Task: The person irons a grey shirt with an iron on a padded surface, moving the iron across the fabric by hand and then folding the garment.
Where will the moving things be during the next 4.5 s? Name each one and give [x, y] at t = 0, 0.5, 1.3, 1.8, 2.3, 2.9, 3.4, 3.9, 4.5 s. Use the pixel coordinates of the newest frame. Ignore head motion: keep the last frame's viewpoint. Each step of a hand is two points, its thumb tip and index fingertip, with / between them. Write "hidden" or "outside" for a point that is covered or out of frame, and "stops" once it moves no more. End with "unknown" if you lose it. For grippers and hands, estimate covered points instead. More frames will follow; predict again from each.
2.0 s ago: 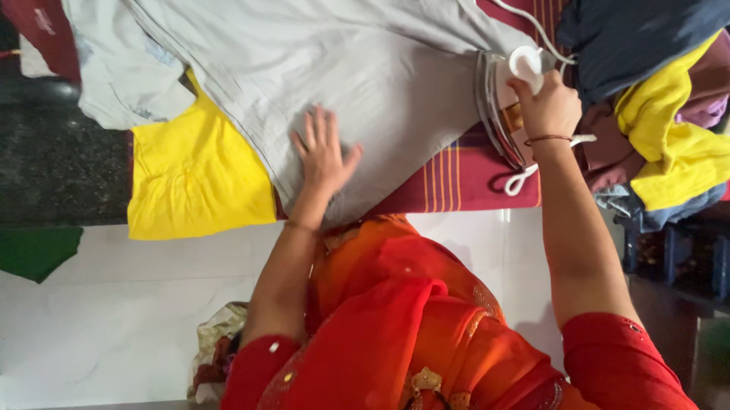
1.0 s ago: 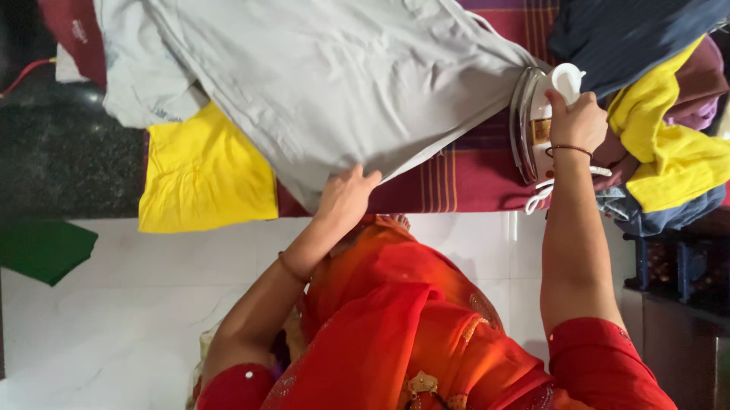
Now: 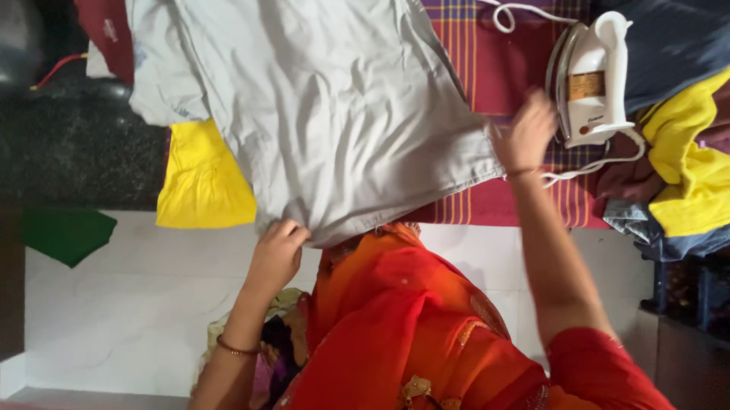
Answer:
white electric iron: [587, 82] [587, 82] [587, 82] [587, 82] [595, 82] [531, 122] [433, 93] [464, 138] [452, 77]
light grey shirt: [325, 114] [330, 131] [345, 81] [356, 105] [356, 114] stops
left hand: [296, 244]/[306, 236] [311, 248]/[315, 238] outside [431, 107]/[426, 68] [444, 211]/[456, 182] [422, 226]/[444, 212] [416, 227]/[434, 213] [391, 153]/[386, 127] [363, 146]/[351, 118]
right hand: [499, 119]/[546, 91] [514, 188]/[522, 179] [504, 173]/[511, 157] [507, 174]/[513, 151] [610, 50]/[638, 44] [528, 106]/[549, 102] [421, 71]/[445, 62] [458, 115]/[482, 116] [449, 46]/[474, 45]

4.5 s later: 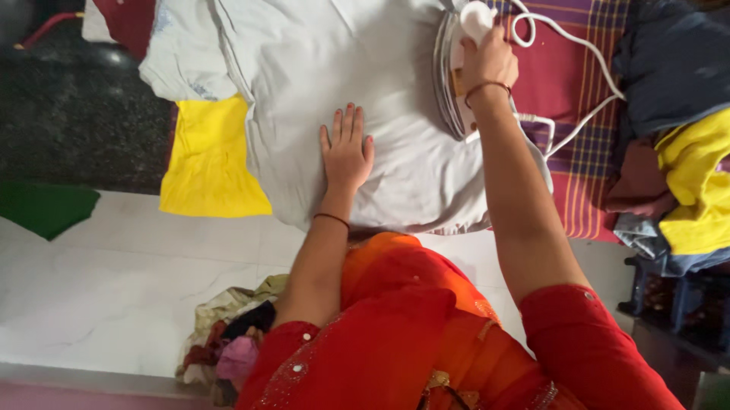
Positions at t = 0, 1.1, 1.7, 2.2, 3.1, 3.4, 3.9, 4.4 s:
white electric iron: [464, 74] [465, 80] [450, 67] [429, 125] [411, 104] [406, 155] [386, 62] [412, 157]
left hand: [368, 139]/[358, 109] [342, 138]/[326, 111] [347, 145]/[329, 116] [350, 140]/[332, 112] [351, 149]/[334, 121] [344, 181]/[329, 153] [346, 176]/[330, 149] [339, 182]/[327, 153]
right hand: [465, 42]/[489, 43] [457, 55]/[482, 48] [443, 39]/[471, 36] [419, 110]/[442, 101] [395, 92]/[416, 76] [392, 155]/[408, 137] [369, 39]/[394, 29] [402, 146]/[423, 134]

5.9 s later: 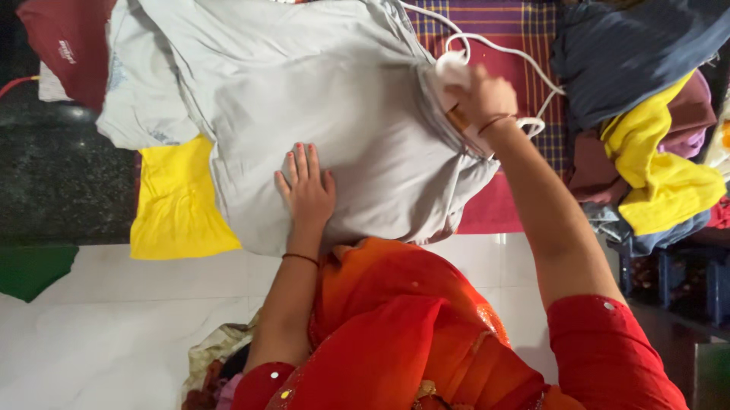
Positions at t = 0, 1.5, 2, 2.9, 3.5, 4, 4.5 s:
white electric iron: [456, 107] [571, 51] stops
light grey shirt: [325, 125] [325, 125] [338, 137] [385, 104] [370, 119] [379, 131] [398, 134]
left hand: [327, 174]/[309, 145] [255, 273]/[255, 270] [310, 57]/[310, 48] unknown
right hand: [445, 87]/[473, 80] [540, 238]/[541, 236] [435, 139]/[437, 131] [475, 146]/[474, 144] [442, 165]/[460, 151] [457, 149]/[460, 143] [539, 156]/[537, 157]

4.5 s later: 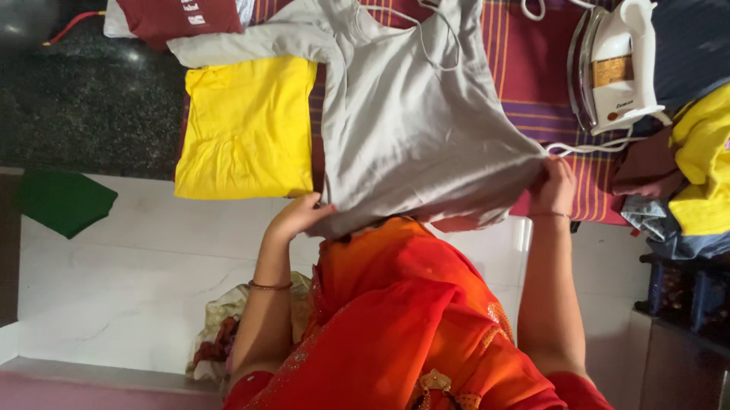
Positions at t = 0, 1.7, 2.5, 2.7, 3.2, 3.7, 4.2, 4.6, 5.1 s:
white electric iron: [611, 68] [611, 68] [611, 68] [611, 68] [611, 68] [572, 48] [518, 74] [421, 95] [433, 39]
light grey shirt: [411, 125] [399, 91] [414, 83] [420, 78] [416, 85] [401, 80] [386, 75] stops
right hand: [555, 162]/[553, 162] outside [512, 127]/[513, 129] [507, 128]/[512, 132] [558, 59]/[591, 32] [582, 12]/[607, 21] [529, 52]/[548, 52] [417, 87]/[437, 79] [435, 7]/[459, 6]

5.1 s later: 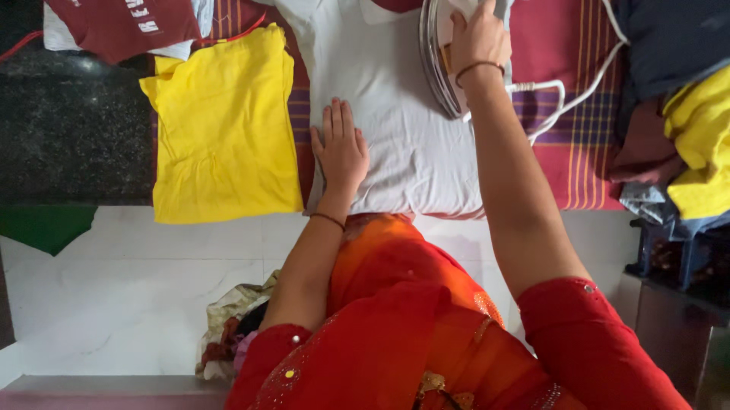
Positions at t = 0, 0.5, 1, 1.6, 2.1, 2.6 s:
white electric iron: [454, 51] [458, 104] [462, 16] [445, 128] [454, 75] [445, 103]
left hand: [358, 133]/[345, 104] [361, 136]/[347, 107] [356, 135]/[340, 106] [342, 128]/[323, 118] [331, 114]/[323, 113] [325, 120]/[318, 120]
right hand: [457, 17]/[485, 13] [461, 81]/[493, 45] outside [457, 117]/[441, 76] [467, 65]/[465, 11] [454, 101]/[459, 72]

